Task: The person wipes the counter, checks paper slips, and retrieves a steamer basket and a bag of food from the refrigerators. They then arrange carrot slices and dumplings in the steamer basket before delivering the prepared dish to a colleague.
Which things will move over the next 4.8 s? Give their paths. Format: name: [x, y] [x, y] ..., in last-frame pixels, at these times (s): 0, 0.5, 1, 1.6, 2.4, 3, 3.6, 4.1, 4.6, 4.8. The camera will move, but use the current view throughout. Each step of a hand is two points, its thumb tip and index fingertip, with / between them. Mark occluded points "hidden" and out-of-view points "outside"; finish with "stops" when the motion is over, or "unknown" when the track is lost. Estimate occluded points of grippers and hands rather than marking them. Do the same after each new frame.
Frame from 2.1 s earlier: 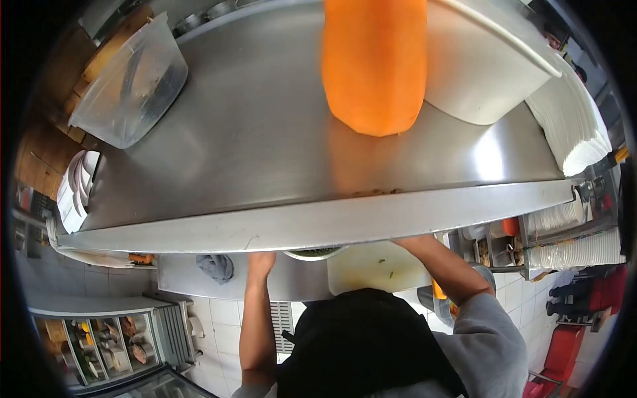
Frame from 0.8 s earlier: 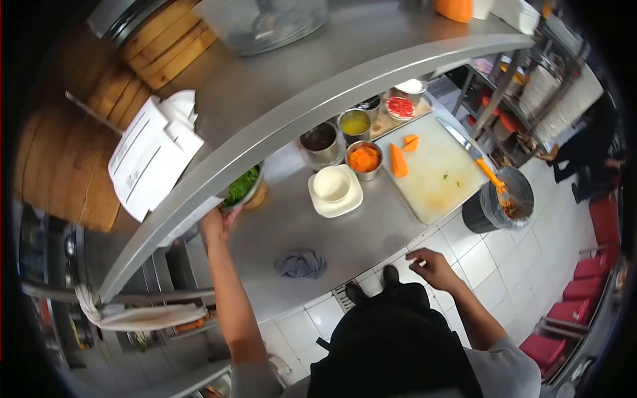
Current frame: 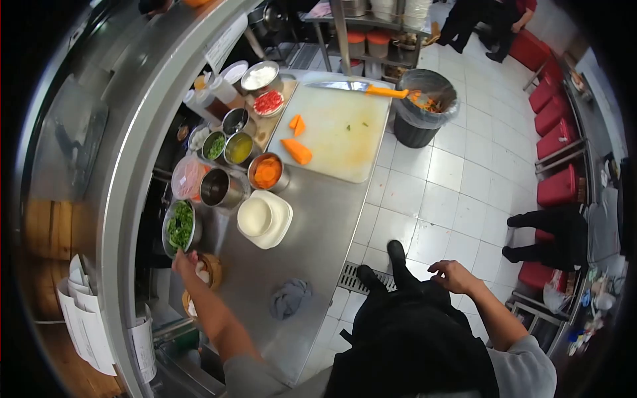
small round white bowl: [256, 216] [256, 216] [227, 223] [258, 216] stops
square white dish: [276, 225] [276, 225] [267, 219] [329, 177] [312, 211] [235, 328] [286, 378] outside outside outside
gray cleaning cloth: [290, 298] [290, 298] [290, 298] [290, 298] [290, 298] [286, 304] [307, 259] stops
left hand: [180, 245]/[184, 248] [211, 235]/[215, 239] [221, 234]/[221, 238] [297, 219]/[276, 204] [293, 273]/[279, 265] [237, 349]/[239, 342] [280, 396]/[282, 390] outside outside outside
right hand: [435, 276]/[432, 269] [314, 215]/[319, 212] [282, 195]/[281, 187] [358, 154]/[361, 147] [336, 179]/[337, 170] [290, 302]/[276, 292] [249, 381]/[234, 379] outside outside outside

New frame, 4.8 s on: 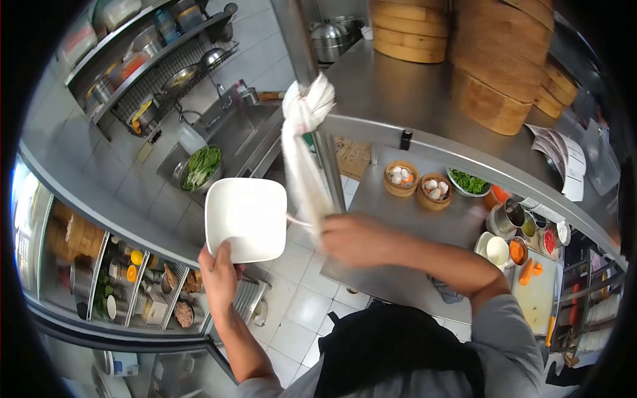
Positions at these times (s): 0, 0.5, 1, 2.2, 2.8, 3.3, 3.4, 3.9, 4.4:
square white dish: [246, 220] [360, 275] [453, 288] hidden hidden hidden hidden hidden hidden
gray cleaning cloth: [447, 292] [447, 292] [447, 292] [447, 292] [442, 289] [543, 295] [541, 293] [554, 315] [551, 336]
knotted white towel: [304, 164] [311, 183] stops
orange-handled knife: [553, 313] [553, 313] [553, 313] [553, 313] [553, 313] [553, 313] [553, 313] [568, 290] [549, 300]
left hand: [224, 239]/[234, 241] [333, 269]/[332, 276] [428, 179]/[421, 183] [434, 155]/[432, 159] [447, 202]/[446, 204] [501, 311]/[502, 308] [515, 312]/[520, 303] [543, 322]/[555, 314] [542, 319]/[545, 319]
right hand: [333, 248]/[325, 243] [400, 276]/[395, 262] [463, 306]/[463, 299] [460, 204]/[461, 207] [448, 299]/[449, 290] [551, 310]/[555, 301] [548, 307]/[553, 299] [568, 325]/[570, 317] [564, 342]/[567, 334]

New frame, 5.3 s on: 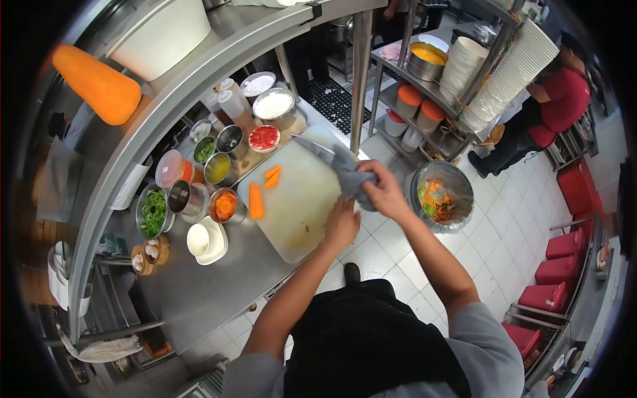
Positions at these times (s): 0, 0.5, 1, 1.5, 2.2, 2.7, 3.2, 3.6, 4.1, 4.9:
gray cleaning cloth: [352, 176] [308, 218] [299, 241] [288, 251] [316, 206] stops
pair of paper order slips: [84, 305] [84, 305] [84, 305] [84, 305] [84, 305] [84, 305] [84, 305] [88, 305] [92, 345] [106, 355]
white paper order slip: [129, 187] [129, 187] [129, 187] [129, 187] [129, 187] [129, 187] [129, 187] [130, 207] [91, 306] [88, 316]
left hand: [356, 213]/[356, 203] [316, 258]/[329, 253] [310, 255]/[323, 247] [296, 270]/[305, 263] [362, 259]/[355, 266] [481, 232]/[489, 208] [201, 350]/[195, 337] [85, 303]/[83, 293] [93, 344]/[89, 337] [104, 357]/[101, 352]
right hand: [366, 182]/[360, 170] [322, 218]/[311, 212] [314, 241]/[304, 239] [300, 251]/[290, 248] [389, 261]/[385, 259] [407, 277]/[406, 275] [306, 229]/[293, 213] [145, 202]/[143, 190] [94, 303]/[92, 290] [81, 312]/[83, 304]

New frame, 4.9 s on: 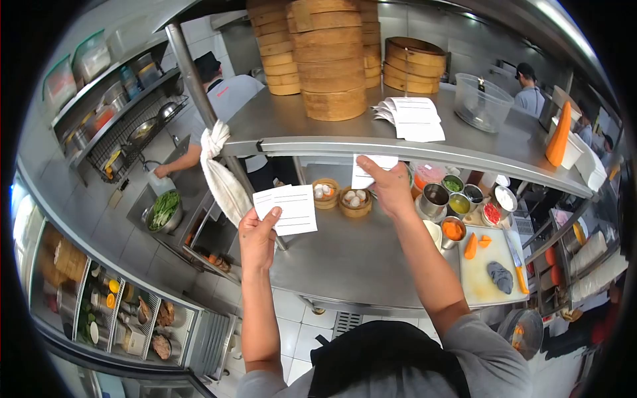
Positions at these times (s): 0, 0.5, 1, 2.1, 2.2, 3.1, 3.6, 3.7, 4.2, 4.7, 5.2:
pair of paper order slips: [287, 209] [322, 221] [340, 221] [407, 109] [405, 112] [411, 112] hidden hidden hidden hidden hidden
white paper order slip: [372, 169] [374, 161] [374, 161] [374, 161] [374, 161] [305, 173] [380, 118] [392, 109] [420, 80] [404, 67] [410, 109]
left hand: [277, 207]/[278, 198] [314, 217]/[315, 211] [310, 215]/[325, 214] [359, 261]/[370, 257] [345, 237]/[354, 231] [280, 179]/[294, 180] [306, 126]/[326, 119] [303, 118]/[313, 107] [316, 119]/[314, 106] [315, 118]/[316, 111] [304, 118]/[306, 111]
right hand: [361, 155]/[358, 155] [345, 221]/[340, 213] [359, 222]/[356, 212] [408, 101]/[409, 92] [411, 105]/[411, 93] [448, 104]/[450, 88] [398, 128]/[395, 95] [409, 119]/[406, 88] [435, 92]/[435, 59] [414, 68]/[411, 54] [486, 291]/[476, 280]

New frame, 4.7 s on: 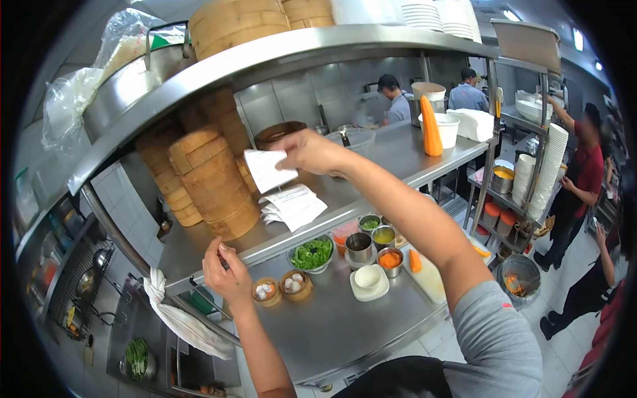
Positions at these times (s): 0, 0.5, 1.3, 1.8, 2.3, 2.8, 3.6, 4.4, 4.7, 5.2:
white paper order slip: [270, 168] [290, 196] stops
white paper order slip: hidden hidden [510, 178] [468, 170] [416, 198] [409, 199] hidden hidden hidden hidden
left hand: [222, 244]/[221, 237] [214, 247]/[213, 239] [203, 240]/[201, 237] [198, 241]/[196, 239] [201, 242]/[202, 240] [217, 237]/[216, 235] [179, 339]/[149, 335] unknown
right hand: [277, 165]/[273, 151] [432, 292]/[419, 290] [457, 256]/[457, 244] [475, 177]/[471, 173] [423, 196]/[423, 196] [421, 205]/[416, 200] [329, 367]/[325, 365] outside outside outside

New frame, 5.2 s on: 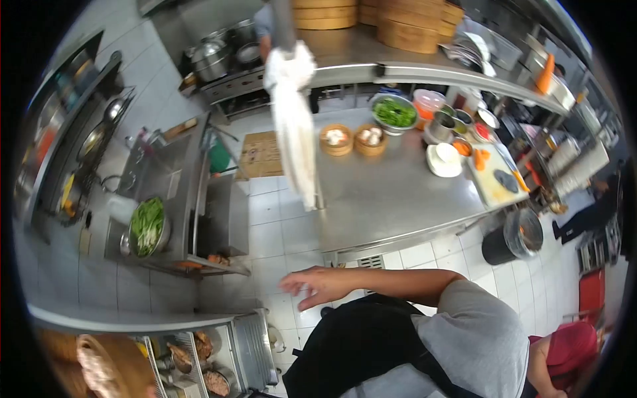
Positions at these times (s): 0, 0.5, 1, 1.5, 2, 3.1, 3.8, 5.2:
bamboo steamer basket of dumplings: [114, 366] [383, 213] [386, 176] [357, 162] hidden hidden [357, 149] hidden
left hand: [147, 381]/outside [386, 246]/[351, 213] [382, 203]/[365, 179] [357, 182]/[339, 167] [352, 194]/[334, 182] [338, 197]/[332, 189] [367, 177]/[355, 161] [543, 195]/[543, 198]
right hand: [305, 308]/[285, 283] [390, 240]/[383, 197] [386, 204]/[389, 171] [377, 164]/[383, 147] [394, 177]/[395, 167] [358, 149]/[360, 140] [416, 197]/[414, 190] [519, 329]/[516, 335]

